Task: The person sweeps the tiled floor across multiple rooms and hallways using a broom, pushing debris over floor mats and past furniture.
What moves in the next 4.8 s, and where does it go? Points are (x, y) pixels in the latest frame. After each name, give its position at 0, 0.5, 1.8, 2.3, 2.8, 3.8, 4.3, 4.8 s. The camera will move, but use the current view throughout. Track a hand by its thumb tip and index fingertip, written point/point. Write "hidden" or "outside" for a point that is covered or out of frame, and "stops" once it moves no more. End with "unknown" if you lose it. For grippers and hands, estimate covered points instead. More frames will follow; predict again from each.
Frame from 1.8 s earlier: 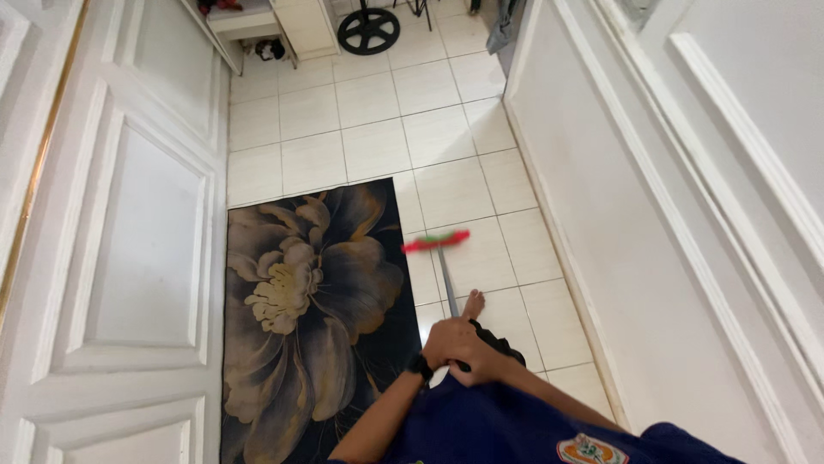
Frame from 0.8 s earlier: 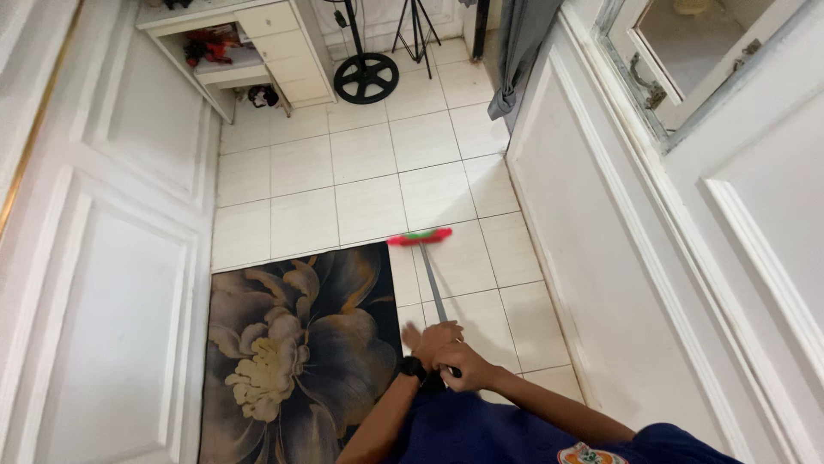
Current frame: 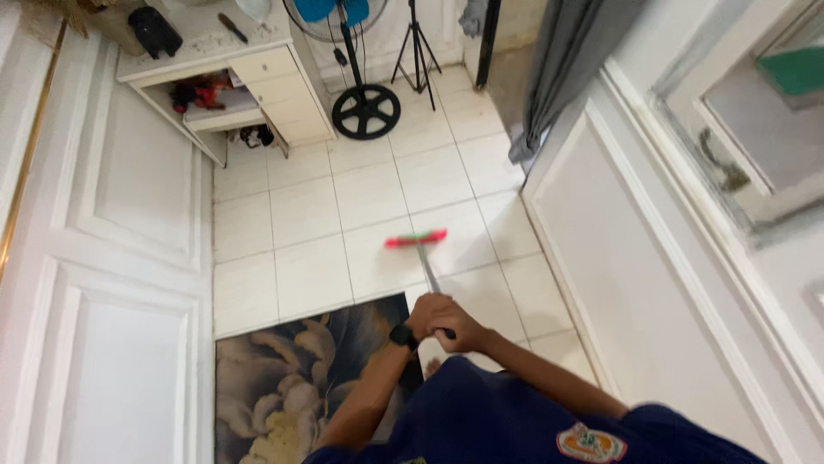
red and green broom with grey handle: (426, 267) (394, 226) (344, 77) (337, 65) (376, 23) (487, 30) (492, 38) (514, 124)
left hand: (455, 320)/(450, 314) (426, 283)/(426, 273) (360, 131)/(361, 126) (345, 108)/(347, 105) (379, 76)/(382, 70) (458, 76)/(462, 72) (460, 53)/(466, 55) (469, 104)/(472, 112)
right hand: (443, 329)/(436, 333) (412, 299)/(406, 299) (335, 103)/(330, 100) (307, 72)/(304, 68) (356, 30)/(350, 23) (461, 20)/(459, 14) outside (476, 69)/(489, 70)

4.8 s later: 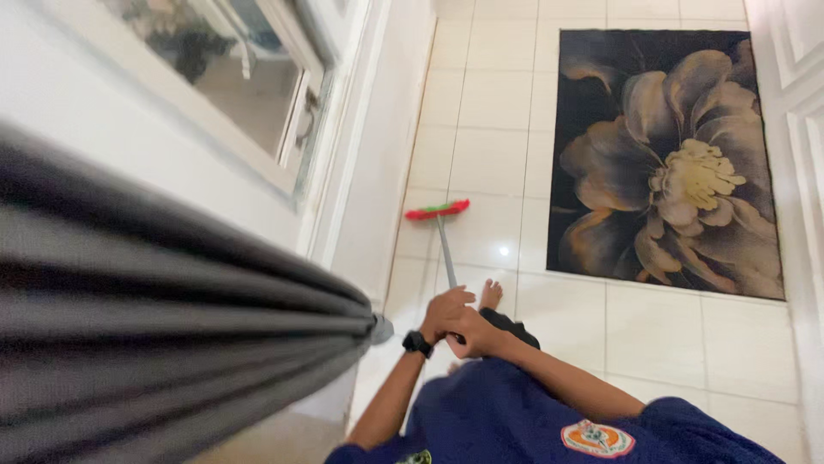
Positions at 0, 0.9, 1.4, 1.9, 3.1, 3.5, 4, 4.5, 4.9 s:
red and green broom with grey handle: (445, 247) (487, 126) (483, 69) (469, 9) outside outside outside outside outside
left hand: (470, 324)/(472, 307) (495, 201)/(497, 192) (496, 132)/(497, 132) (475, 75)/(469, 76) outside outside outside outside outside
right hand: (451, 351)/(437, 338) (483, 176)/(475, 172) (484, 128)/(465, 113) (456, 47)/(437, 29) outside outside outside outside outside

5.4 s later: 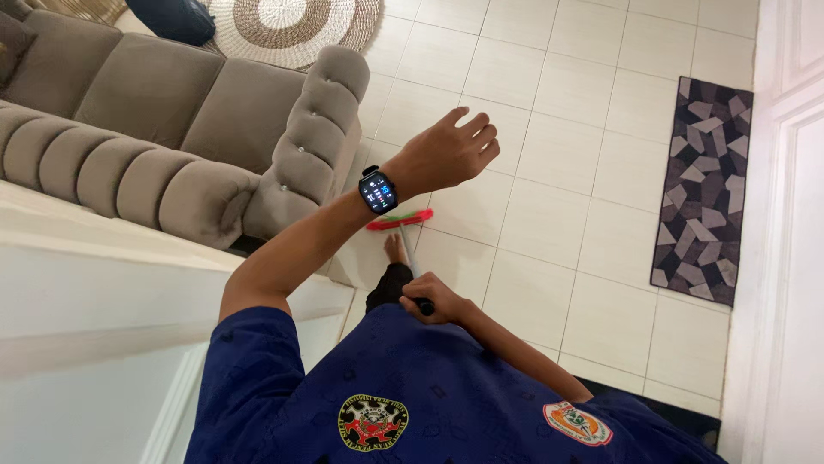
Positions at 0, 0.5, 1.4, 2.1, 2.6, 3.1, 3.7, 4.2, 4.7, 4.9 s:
red and green broom with grey handle: (407, 245) (400, 140) (437, 16) outside outside outside outside outside outside outside
left hand: (480, 149)/(483, 142) (468, 40)/(473, 28) (468, 23)/(461, 38) outside outside outside outside outside outside outside
right hand: (402, 300)/(425, 302) (391, 183)/(406, 186) (427, 72)/(436, 74) outside outside outside outside outside outside outside

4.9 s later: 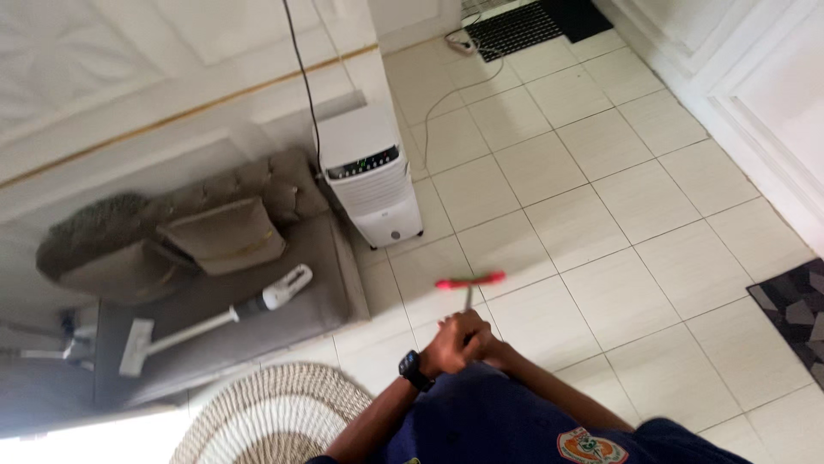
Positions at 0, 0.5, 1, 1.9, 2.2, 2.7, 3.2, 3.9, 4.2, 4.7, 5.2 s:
red and green broom with grey handle: (469, 296) (485, 230) (563, 197) (697, 163) (720, 128) (779, 100) outside outside outside outside outside
left hand: (479, 338)/(479, 340) (497, 311)/(493, 317) (562, 252)/(557, 256) (688, 212)/(672, 213) (752, 128)/(728, 133) (778, 127)/(760, 131) outside outside outside outside outside
right hand: (451, 345)/(451, 338) (461, 295)/(461, 288) (518, 242)/(521, 241) (626, 204)/(633, 211) (659, 154)/(663, 161) (706, 141)/(709, 148) (784, 126)/(786, 135) outside/(823, 172) outside outside outside

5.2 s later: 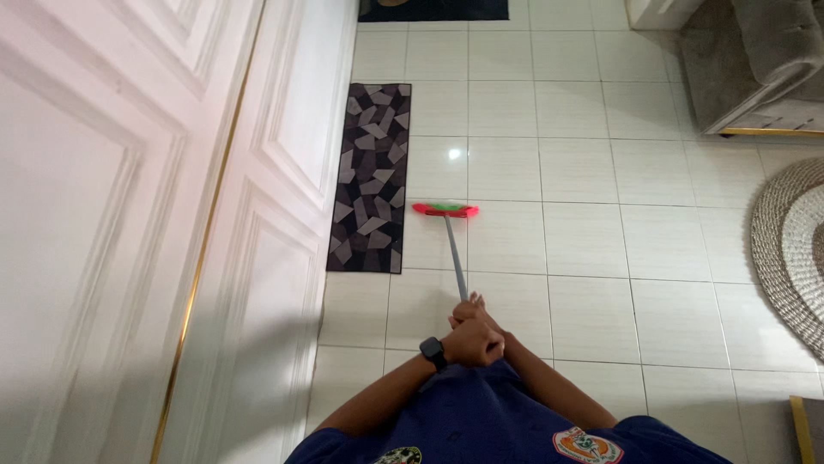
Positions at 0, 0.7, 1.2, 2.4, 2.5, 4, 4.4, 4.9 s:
red and green broom with grey handle: (455, 251) (467, 171) (477, 141) (426, 16) (426, 12) outside outside outside
left hand: (502, 347)/(492, 354) (506, 168)/(501, 185) (536, 151)/(530, 162) (448, 18)/(442, 31) (447, 18)/(442, 31) outside outside outside
right hand: (449, 319)/(456, 324) (455, 218)/(460, 229) (476, 183)/(487, 189) (418, 73)/(427, 77) (418, 70)/(426, 74) outside outside outside

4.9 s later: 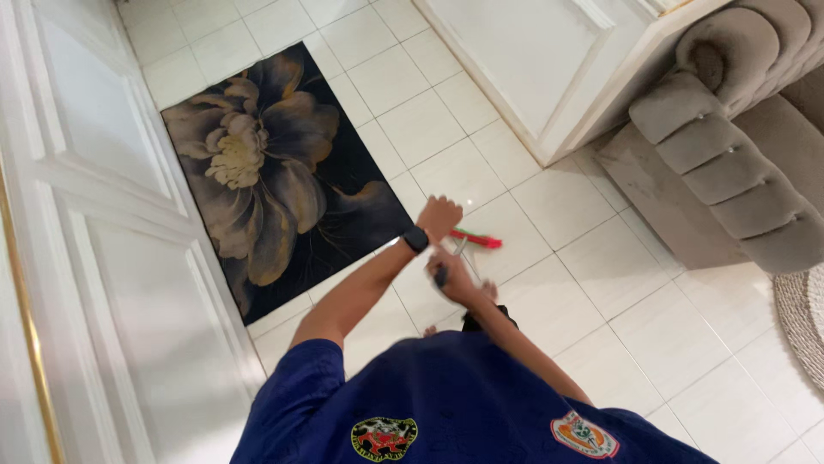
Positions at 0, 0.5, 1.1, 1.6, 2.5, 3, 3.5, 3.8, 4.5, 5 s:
red and green broom with grey handle: (461, 247) (458, 176) (424, 90) (364, 6) outside outside outside outside outside outside
left hand: (454, 222)/(451, 217) (425, 108)/(426, 103) outside (388, 9)/(388, 14) outside outside outside outside outside outside
right hand: (435, 262)/(434, 249) (436, 215)/(426, 206) (427, 127)/(429, 131) (371, 70)/(368, 64) (353, 25)/(356, 25) outside outside outside outside outside

